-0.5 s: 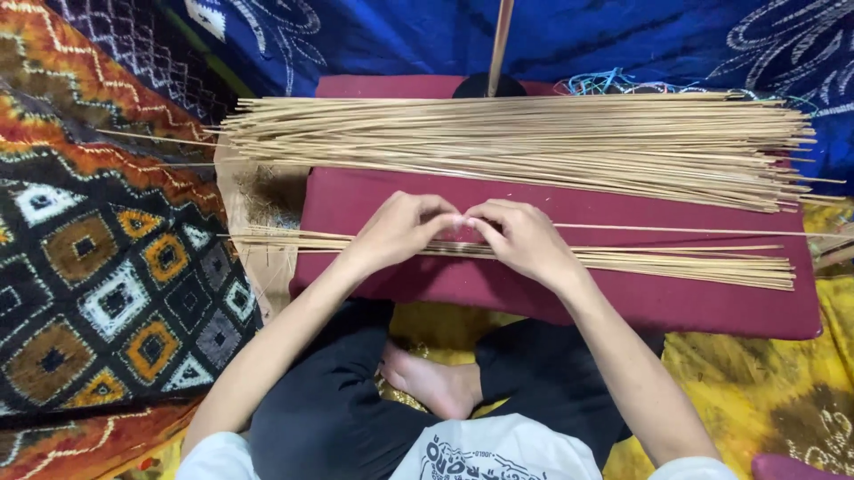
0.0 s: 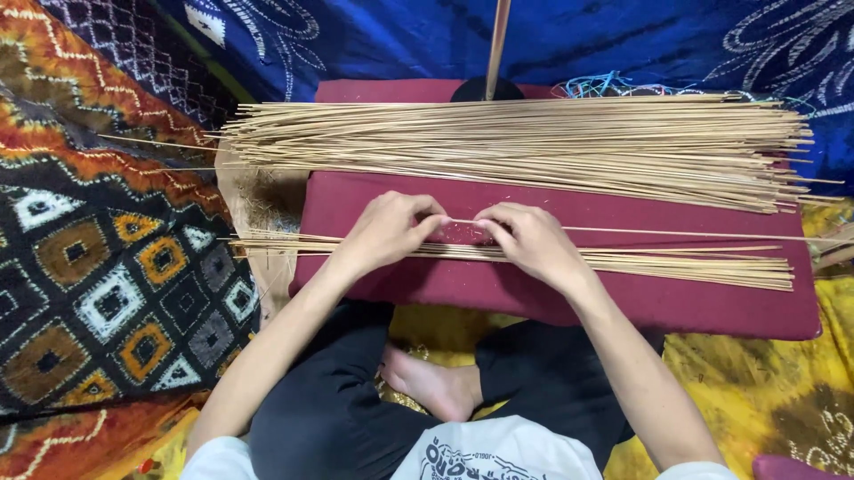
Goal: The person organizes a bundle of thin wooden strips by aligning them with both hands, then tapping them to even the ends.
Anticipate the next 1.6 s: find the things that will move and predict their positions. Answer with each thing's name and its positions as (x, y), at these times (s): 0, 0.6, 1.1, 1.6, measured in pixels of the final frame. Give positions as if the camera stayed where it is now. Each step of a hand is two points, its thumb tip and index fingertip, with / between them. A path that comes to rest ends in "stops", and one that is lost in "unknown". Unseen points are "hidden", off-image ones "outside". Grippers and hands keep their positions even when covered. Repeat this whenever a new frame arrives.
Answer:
single thin wooden strip: (660, 232) (630, 240) (579, 233) (519, 227)
left hand: (438, 222)/(444, 226) (439, 229)/(442, 234) (403, 219)/(420, 220) (431, 220)/(446, 226)
right hand: (487, 227)/(476, 226) (492, 230)/(480, 228) (512, 226)/(501, 225) (512, 231)/(503, 228)

